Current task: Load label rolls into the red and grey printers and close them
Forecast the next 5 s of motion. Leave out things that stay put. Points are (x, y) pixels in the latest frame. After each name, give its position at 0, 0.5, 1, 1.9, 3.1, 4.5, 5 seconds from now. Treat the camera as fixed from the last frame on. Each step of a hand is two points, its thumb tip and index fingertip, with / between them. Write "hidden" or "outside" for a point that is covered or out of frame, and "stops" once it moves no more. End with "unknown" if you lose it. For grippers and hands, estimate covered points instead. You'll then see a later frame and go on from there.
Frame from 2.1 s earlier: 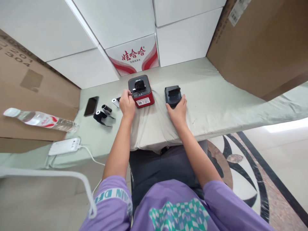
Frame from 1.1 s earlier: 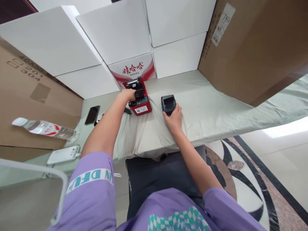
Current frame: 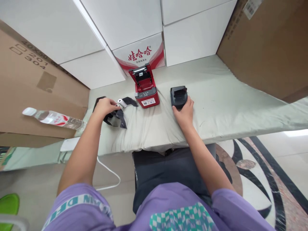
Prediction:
white label roll with black strip: (122, 103) (122, 101) (136, 80) (147, 87) hidden hidden hidden
left hand: (120, 109)/(117, 107) (122, 103)/(120, 99) (137, 82)/(136, 76) (147, 93)/(148, 92) (137, 86)/(138, 81) (137, 89)/(138, 84) (137, 89)/(138, 85)
right hand: (174, 107)/(187, 95) (175, 107)/(187, 95) (175, 107)/(187, 95) (174, 107)/(187, 95) (154, 79)/(156, 72) (150, 89)/(146, 89) (150, 90)/(147, 93)

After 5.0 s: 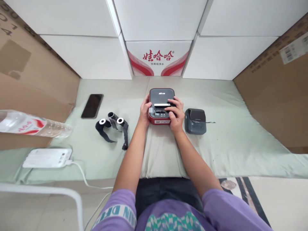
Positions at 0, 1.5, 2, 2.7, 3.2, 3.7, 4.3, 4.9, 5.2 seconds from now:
left hand: (151, 102)/(152, 95) (151, 102)/(152, 94) (151, 102)/(152, 94) (151, 102)/(152, 94) (152, 107)/(151, 93) (152, 108)/(151, 93) (152, 108)/(151, 93) (144, 103)/(144, 97) (173, 124)/(174, 126)
right hand: (170, 111)/(164, 111) (171, 112)/(167, 111) (171, 111)/(168, 111) (170, 111)/(168, 111) (171, 111)/(168, 111) (171, 111)/(168, 111) (170, 112)/(173, 104) (191, 132)/(194, 127) (188, 130)/(207, 120)

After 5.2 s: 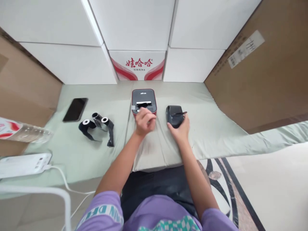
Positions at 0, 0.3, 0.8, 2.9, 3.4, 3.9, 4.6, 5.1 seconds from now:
left hand: (153, 117)/(155, 119) (168, 126)/(171, 127) (165, 124)/(168, 124) unknown

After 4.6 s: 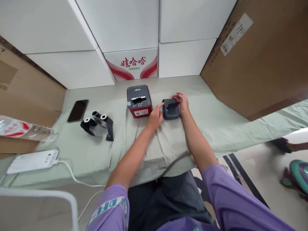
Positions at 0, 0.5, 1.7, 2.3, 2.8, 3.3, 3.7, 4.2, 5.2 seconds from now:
left hand: (160, 110)/(164, 102) (172, 118)/(175, 112) (175, 121)/(175, 112) (160, 112)/(163, 106) stops

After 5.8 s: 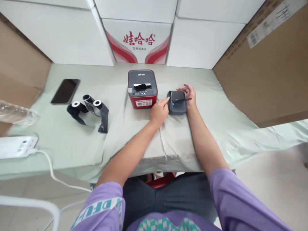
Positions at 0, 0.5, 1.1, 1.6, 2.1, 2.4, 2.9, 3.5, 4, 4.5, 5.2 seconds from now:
left hand: (165, 105)/(170, 97) (170, 104)/(171, 96) stops
right hand: (189, 82)/(185, 85) (191, 80)/(184, 85) (188, 82)/(183, 86) (186, 103)/(180, 90) stops

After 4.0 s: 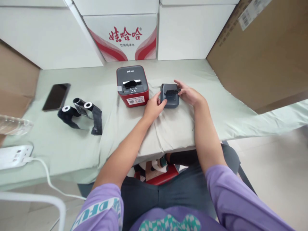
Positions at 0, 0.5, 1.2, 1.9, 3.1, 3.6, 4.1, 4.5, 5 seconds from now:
left hand: (166, 100)/(163, 92) (166, 100)/(162, 89) (165, 100)/(162, 88) (165, 101)/(161, 88) (159, 108)/(160, 99) (158, 107)/(159, 99) (157, 105)/(159, 98) stops

